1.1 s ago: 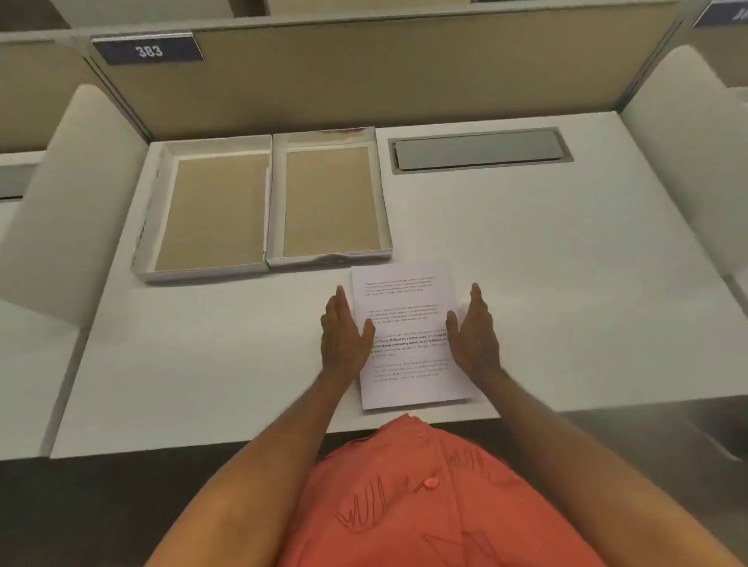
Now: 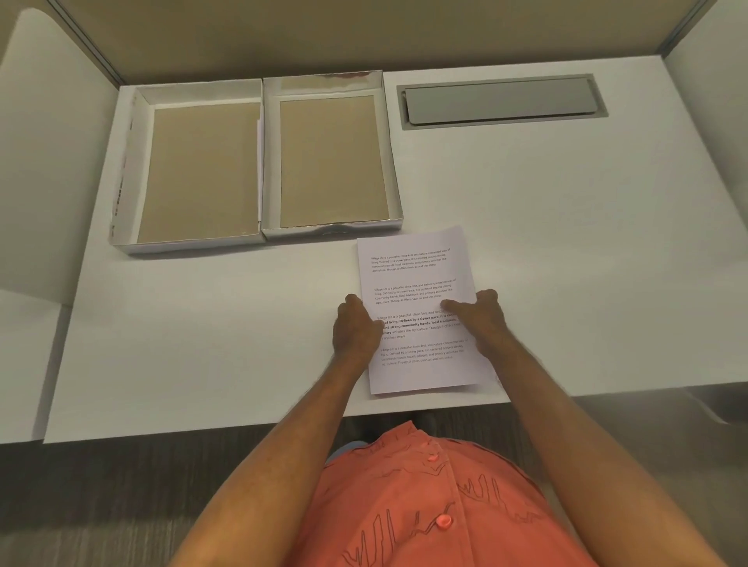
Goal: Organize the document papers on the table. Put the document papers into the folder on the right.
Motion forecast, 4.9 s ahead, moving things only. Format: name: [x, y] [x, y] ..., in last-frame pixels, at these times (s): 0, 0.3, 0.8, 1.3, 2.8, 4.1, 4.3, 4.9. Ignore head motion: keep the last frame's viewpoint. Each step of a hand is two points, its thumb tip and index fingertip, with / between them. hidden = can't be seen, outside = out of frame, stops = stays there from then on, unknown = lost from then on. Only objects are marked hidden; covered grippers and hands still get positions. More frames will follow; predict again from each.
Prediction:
stack of printed papers: [421, 311] [422, 312] [422, 310] [419, 308] [419, 264] [323, 132] [327, 145] [324, 141]
left hand: [379, 323]/[361, 311] [378, 322]/[362, 311] [378, 323]/[360, 310] [379, 323]/[360, 309] [371, 275]/[368, 247] [295, 151]/[292, 149] [298, 158]/[293, 160] [298, 171]/[279, 140]
right hand: [443, 304]/[473, 301] [442, 305]/[470, 304] [442, 303]/[459, 296] [455, 297]/[458, 281] [463, 286]/[458, 249] [375, 141]/[378, 126] [375, 156]/[375, 143] [361, 157]/[373, 133]

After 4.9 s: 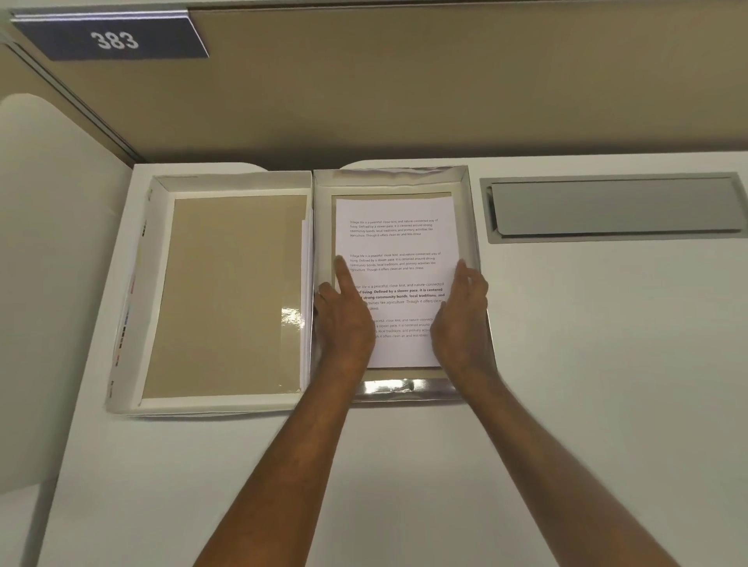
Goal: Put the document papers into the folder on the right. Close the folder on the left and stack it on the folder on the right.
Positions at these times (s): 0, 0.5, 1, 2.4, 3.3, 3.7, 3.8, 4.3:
stack of printed papers: [397, 281] [398, 282] [339, 300] [339, 300] hidden hidden hidden hidden
white box folder with hinged floral lid: [222, 292] [222, 292] [222, 292] [199, 265] [388, 279] [398, 281] stops
left hand: [356, 306]/[334, 264] [356, 309]/[342, 269] [219, 339]/[200, 317] [60, 334]/[57, 313] [312, 357]/[310, 341] [304, 369]/[307, 334] [304, 367]/[306, 333] [309, 362]/[310, 330]
right hand: [443, 298]/[459, 264] [445, 311]/[452, 277] [290, 354]/[294, 318] [289, 363]/[288, 333] [476, 335]/[467, 319] [500, 343]/[495, 326] stops

